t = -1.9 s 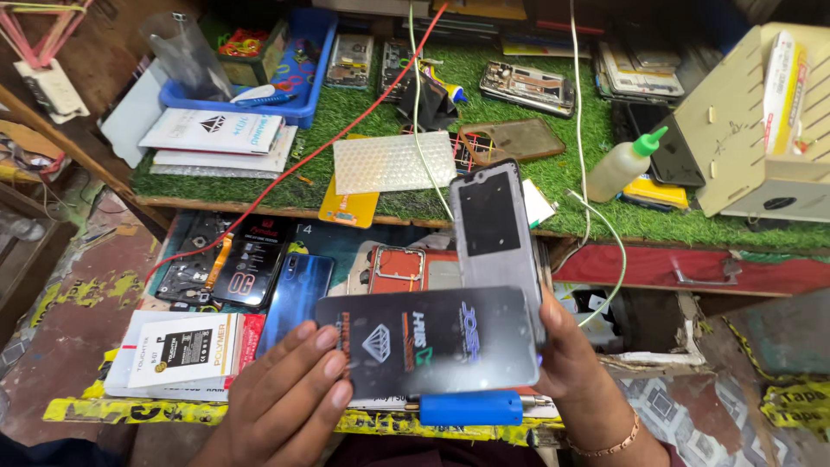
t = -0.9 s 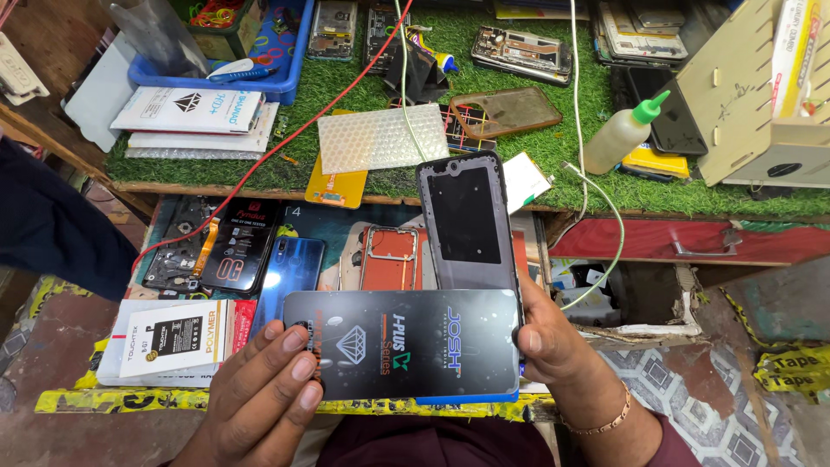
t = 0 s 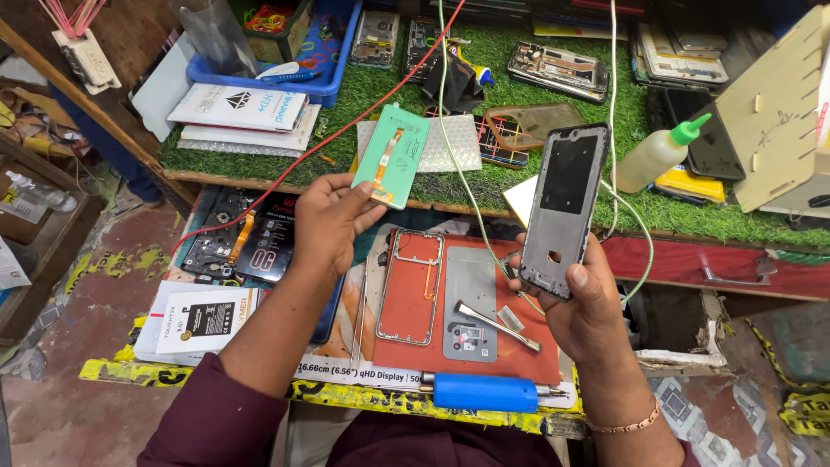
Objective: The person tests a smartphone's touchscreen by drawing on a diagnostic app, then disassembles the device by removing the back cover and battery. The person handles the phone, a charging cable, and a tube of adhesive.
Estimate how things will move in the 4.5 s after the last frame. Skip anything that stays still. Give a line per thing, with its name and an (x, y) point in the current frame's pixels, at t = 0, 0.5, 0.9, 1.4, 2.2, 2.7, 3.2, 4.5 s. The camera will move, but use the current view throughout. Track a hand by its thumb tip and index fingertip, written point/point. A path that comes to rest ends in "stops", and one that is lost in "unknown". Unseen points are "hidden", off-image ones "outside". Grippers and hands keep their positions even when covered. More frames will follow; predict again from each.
gray phone chassis with black patch: (564, 211) (505, 232) (431, 295) (433, 311) (432, 297) (427, 295) (423, 283) (435, 345)
yellow and purple adhesive tube: (469, 67) (469, 67) (469, 67) (469, 67) (469, 67) (469, 67) (474, 55) (518, 322)
left hand: (367, 184)/(360, 178) (377, 191)/(360, 181) (324, 208)/(422, 188) (353, 220)/(424, 226) (376, 232)/(424, 231) (375, 234)/(426, 239) (380, 236)/(433, 238) (447, 277)/(456, 277)
right hand: (579, 267)/(552, 223) (530, 282)/(504, 247) (486, 288)/(450, 299) (565, 268)/(555, 255) (482, 231)/(485, 215) (489, 97)/(487, 64) (483, 79)/(488, 57) (512, 303)/(492, 289)

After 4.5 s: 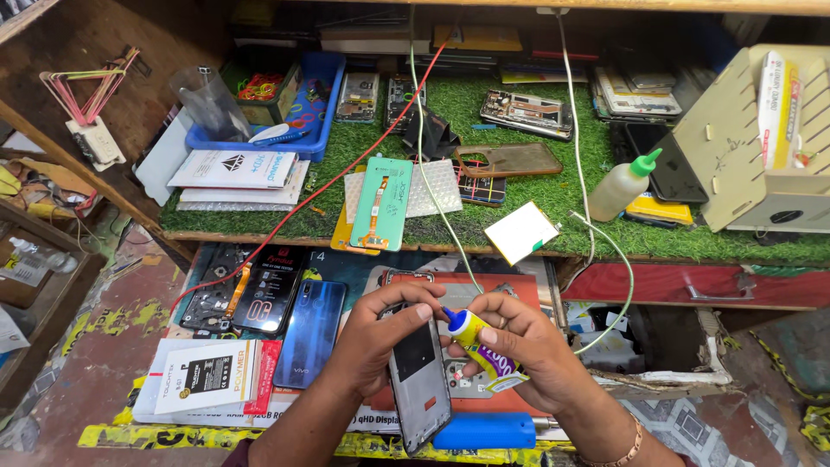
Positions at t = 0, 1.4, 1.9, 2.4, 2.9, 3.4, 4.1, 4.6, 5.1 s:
gray phone chassis with black patch: (418, 377) (415, 391) (415, 389) (406, 401) (404, 385) (415, 391) (402, 347) stops
yellow and purple adhesive tube: (485, 349) (487, 347) (486, 345) (473, 366) (436, 341) (452, 339) (497, 313) (495, 314) (482, 322)
left hand: (425, 311)/(435, 310) (435, 351)/(435, 350) (425, 348)/(425, 348) (458, 356)/(453, 334) (424, 313)/(423, 308) (445, 326)/(443, 315) (392, 259)/(423, 278) (415, 278)/(416, 266) (414, 294)/(400, 256)
right hand: (487, 331)/(470, 319) (492, 348)/(475, 327) (489, 352)/(477, 326) (484, 334)/(480, 332) (476, 367)/(462, 358) (473, 370)/(466, 367) (501, 316)/(493, 302) (499, 320)/(490, 305) (488, 325)/(480, 312)

